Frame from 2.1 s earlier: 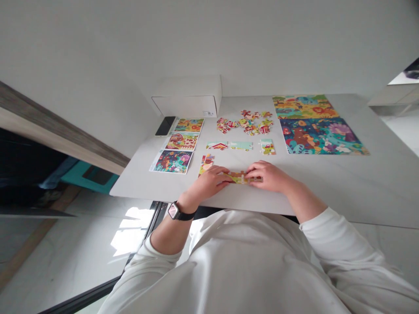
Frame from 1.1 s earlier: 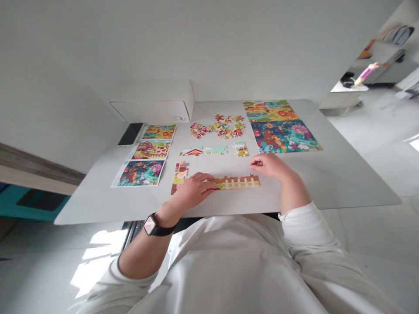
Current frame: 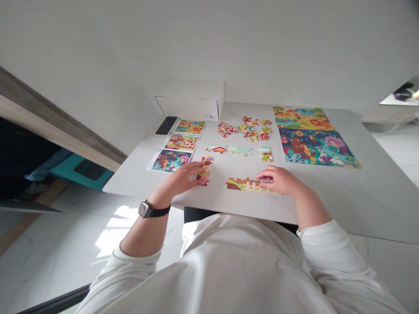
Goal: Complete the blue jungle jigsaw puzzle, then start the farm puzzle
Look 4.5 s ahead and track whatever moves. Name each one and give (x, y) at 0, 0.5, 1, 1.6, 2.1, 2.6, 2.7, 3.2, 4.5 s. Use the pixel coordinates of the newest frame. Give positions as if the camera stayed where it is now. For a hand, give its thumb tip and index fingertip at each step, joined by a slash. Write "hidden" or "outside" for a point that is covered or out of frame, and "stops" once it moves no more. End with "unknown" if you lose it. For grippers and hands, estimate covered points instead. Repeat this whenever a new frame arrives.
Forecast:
pink pig puzzle piece: hidden hidden hidden hidden (222, 122) (213, 138) (214, 150) (225, 171) (216, 182)
left hand: (204, 181)/(208, 170) (205, 179)/(209, 169) (206, 168)/(209, 163) (217, 126)/(222, 120) (222, 126)/(223, 123) (216, 138)/(210, 138) (215, 148)/(210, 147) (224, 169)/(223, 167) (207, 184)/(213, 175)
right hand: (260, 184)/(257, 181) (259, 182)/(256, 181) (258, 181)/(256, 180) (265, 164)/(261, 167) (265, 163)/(262, 166) (265, 165)/(260, 166) (263, 165)/(259, 163) (230, 177)/(224, 168) (222, 189)/(219, 184)

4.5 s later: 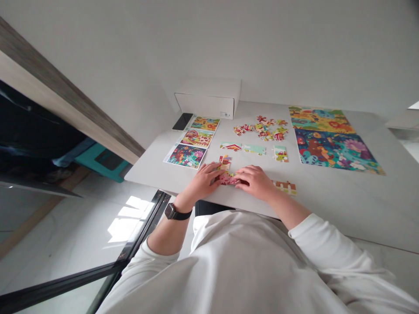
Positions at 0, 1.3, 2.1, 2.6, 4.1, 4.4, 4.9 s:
pink pig puzzle piece: (228, 179) (237, 180) (237, 179) (234, 179) stops
white fence puzzle strip: (278, 187) (256, 184) (257, 183) (268, 185) stops
pale blue sky puzzle strip: (254, 149) (254, 149) (254, 149) (254, 149) (273, 150) stops
left hand: (220, 180)/(226, 172) (228, 180)/(238, 179) (230, 181)/(239, 181) (238, 153)/(241, 146) (262, 151)/(267, 147) stops
right hand: (235, 185)/(233, 181) (248, 186)/(243, 182) (249, 184)/(244, 183) (279, 158)/(276, 153) (279, 162)/(276, 156) stops

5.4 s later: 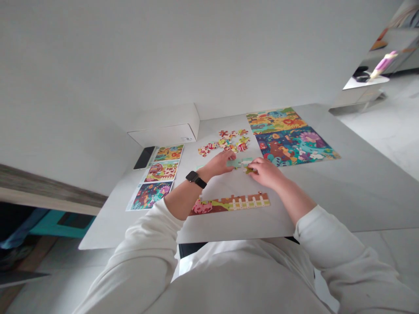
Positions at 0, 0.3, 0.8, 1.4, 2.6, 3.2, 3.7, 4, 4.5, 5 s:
left hand: (231, 168)/(235, 161) (233, 166)/(239, 162) (234, 167)/(240, 167) (203, 159)/(208, 155) (202, 170)/(207, 169) (201, 171)/(206, 169) (200, 170)/(205, 167) (189, 161)/(195, 157) (182, 148)/(182, 163) (203, 133)/(205, 140)
right hand: (249, 173)/(246, 168) (249, 173)/(247, 168) (249, 173)/(246, 168) (251, 173)/(247, 169) (255, 171)/(251, 168) (255, 172)/(251, 169) (255, 171)/(250, 167) (254, 165)/(250, 161) (251, 154)/(246, 152) (250, 156)/(246, 155)

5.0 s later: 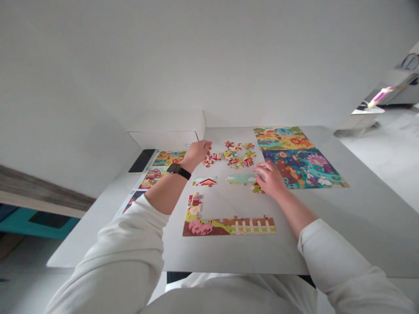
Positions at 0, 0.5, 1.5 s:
left hand: (209, 143)/(210, 151) (215, 159)/(219, 150) (217, 159)/(223, 150)

